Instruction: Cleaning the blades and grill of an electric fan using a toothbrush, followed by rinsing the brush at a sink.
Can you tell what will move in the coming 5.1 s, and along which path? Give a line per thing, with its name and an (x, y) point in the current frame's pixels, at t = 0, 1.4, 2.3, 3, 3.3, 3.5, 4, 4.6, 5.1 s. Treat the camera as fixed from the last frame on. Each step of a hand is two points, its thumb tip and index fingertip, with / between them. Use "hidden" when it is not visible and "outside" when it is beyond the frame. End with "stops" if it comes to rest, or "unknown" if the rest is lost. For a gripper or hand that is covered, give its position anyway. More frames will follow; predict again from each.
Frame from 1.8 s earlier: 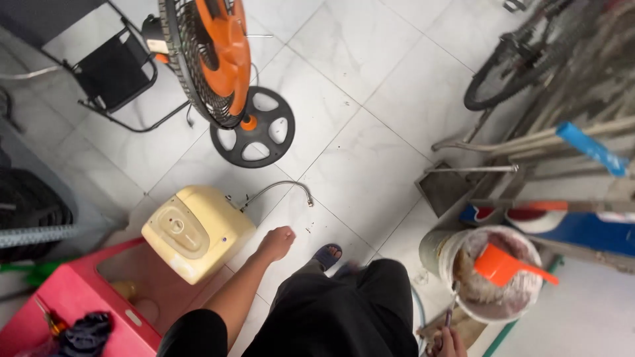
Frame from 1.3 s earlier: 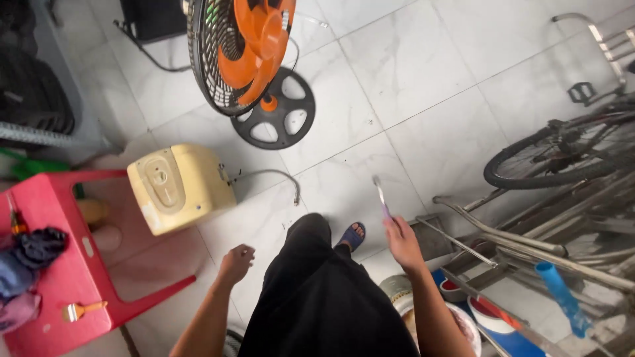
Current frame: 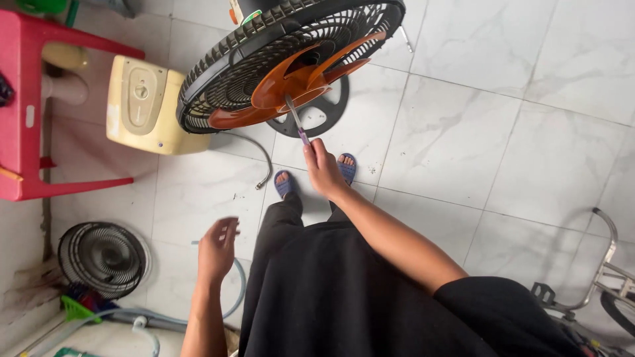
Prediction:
purple toothbrush: (301, 127) (293, 145) (283, 108) (266, 111) (259, 111) (264, 99) (269, 86) (261, 92) (245, 97)
orange fan blades: (296, 87) (296, 87) (298, 85) (291, 87) (287, 88) (284, 90) (280, 96) (274, 96) (271, 97)
left hand: (233, 226)/(237, 222) (209, 156)/(212, 146) (233, 151)/(204, 120) (240, 150)/(205, 119) (239, 151)/(205, 118) (241, 151)/(205, 117) (245, 150)/(209, 116) stops
right hand: (306, 150)/(307, 157) (302, 160)/(306, 168) (289, 126)/(303, 134) (278, 119)/(286, 136) (273, 117)/(279, 136) (272, 105)/(287, 112) (277, 87)/(293, 91) (264, 87)/(280, 90) (251, 87)/(272, 102)

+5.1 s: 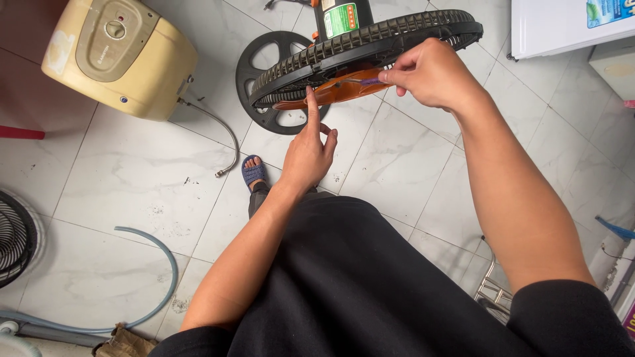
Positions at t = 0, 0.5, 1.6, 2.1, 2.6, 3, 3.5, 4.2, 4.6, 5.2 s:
purple toothbrush: (367, 81) (383, 87) (419, 90) (422, 118) (402, 140) (351, 141) (359, 97) (363, 91) (377, 88) (396, 90)
orange fan blades: (351, 87) (357, 85) (364, 83) (368, 83) (374, 85) (366, 85) (365, 89) (355, 93) (358, 92) (365, 91)
left hand: (333, 133)/(309, 89) (333, 134)/(309, 88) (333, 135)/(310, 88) (306, 134)/(277, 105) (300, 145)/(291, 133) (300, 127)/(278, 101) (323, 134)/(299, 92) (324, 134)/(303, 91) (326, 134)/(308, 90) (329, 136)/(309, 91)
right hand: (379, 75)/(396, 94) (404, 84)/(408, 101) (441, 95)/(440, 108) (439, 127)/(436, 136) (419, 150)/(414, 155) (364, 157)/(362, 153) (366, 115)/(369, 113) (380, 84)/(386, 104) (400, 84)/(400, 99) (424, 93)/(419, 102)

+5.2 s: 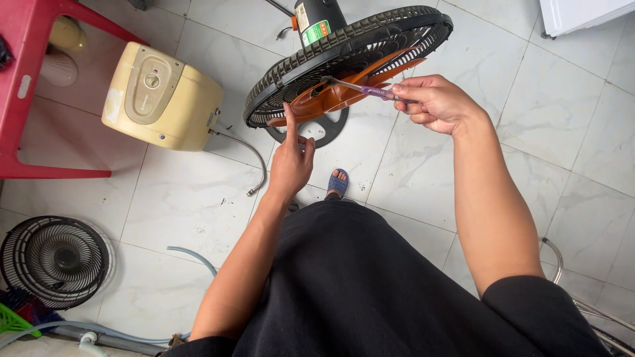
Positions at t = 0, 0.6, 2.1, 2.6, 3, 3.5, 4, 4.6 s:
purple toothbrush: (366, 90) (400, 97) (356, 75) (356, 80) (368, 79) (377, 75) (381, 74) (393, 73)
left hand: (311, 142)/(285, 104) (311, 142)/(284, 104) (289, 138)/(267, 120) stops
right hand: (393, 89)/(391, 98) (426, 109)/(419, 107) (370, 68)/(389, 85) (369, 71)/(374, 87) (383, 69)/(397, 87) (400, 71)/(394, 78) (409, 74)/(399, 76) (420, 76)/(408, 78)

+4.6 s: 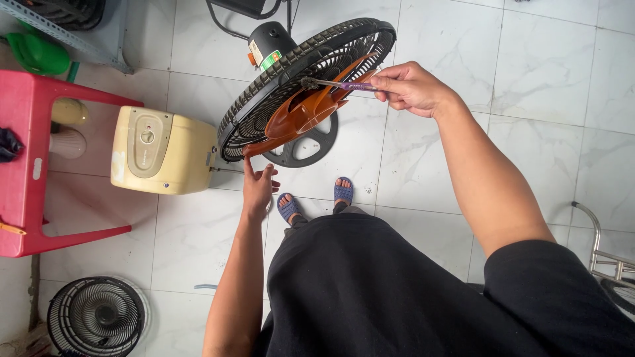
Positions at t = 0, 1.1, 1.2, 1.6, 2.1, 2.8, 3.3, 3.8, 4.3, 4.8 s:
purple toothbrush: (346, 85) (391, 136) (393, 136) (392, 137) (388, 141) (321, 126) (299, 109) (296, 106) (297, 109) (301, 109)
orange fan blades: (309, 109) (324, 104) (326, 103) (326, 104) (312, 109) (306, 111) (298, 119) (297, 117) (298, 117) (303, 112)
left hand: (269, 165)/(247, 153) (314, 132)/(300, 96) (314, 135)/(301, 99) (302, 132)/(292, 114) (266, 143)/(272, 145) (263, 148)/(267, 150) stops
right hand: (372, 82)/(363, 86) (411, 137)/(411, 146) (411, 138)/(411, 147) (413, 140)/(410, 147) (408, 143)/(406, 151) (345, 134)/(339, 134) (309, 103)/(316, 108) (305, 101)/(319, 106) (303, 105)/(316, 111) (317, 106)/(315, 105)

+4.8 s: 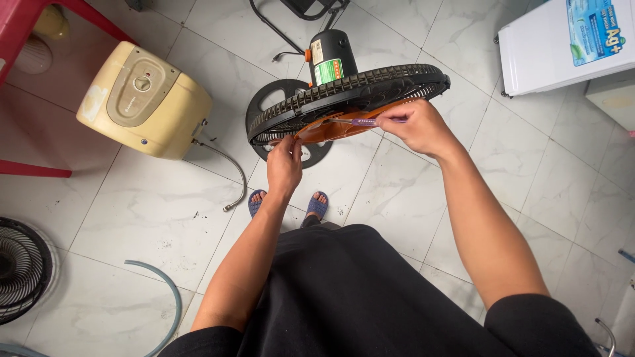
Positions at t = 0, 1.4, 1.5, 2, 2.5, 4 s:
purple toothbrush: (362, 122) (400, 160) (400, 164) (361, 159) (356, 142) (400, 109)
left hand: (298, 141)/(298, 147) (297, 160)/(296, 158) (300, 160)/(300, 157) (301, 149)/(295, 132) (305, 136)/(305, 129) (311, 135)/(311, 133)
right hand: (380, 125)/(376, 123) (421, 170)/(416, 166) (419, 174)/(413, 171) (372, 175)/(367, 169) (364, 161)/(364, 152) (428, 117)/(422, 108)

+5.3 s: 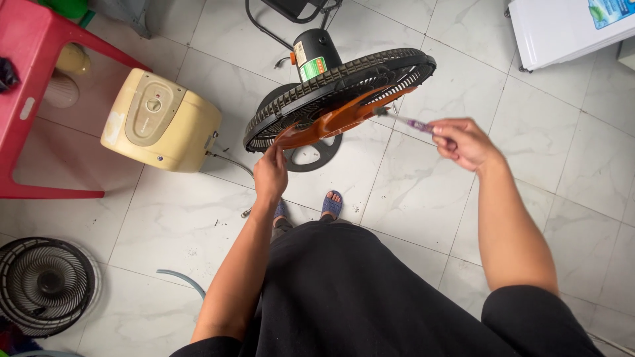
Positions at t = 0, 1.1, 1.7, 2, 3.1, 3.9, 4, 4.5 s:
purple toothbrush: (413, 123) (355, 129) (353, 109) (349, 109) (366, 113) (383, 170) (384, 173) (361, 178)
orange fan blades: (339, 118) (333, 121) (333, 119) (332, 119) (336, 119) (322, 119) stops
left hand: (282, 149)/(283, 147) (297, 145)/(291, 136) (297, 135)/(295, 140) (296, 135)/(295, 140) (289, 141)/(288, 145) (290, 166)/(294, 166) (295, 169)/(298, 168) (252, 256)/(251, 256)
right hand: (435, 130)/(425, 122) (365, 137)/(362, 136) (367, 109)/(370, 114) (361, 108)/(369, 115) (387, 118)/(380, 113) (402, 180)/(394, 174) (402, 183)/(395, 179) (378, 184)/(370, 180)

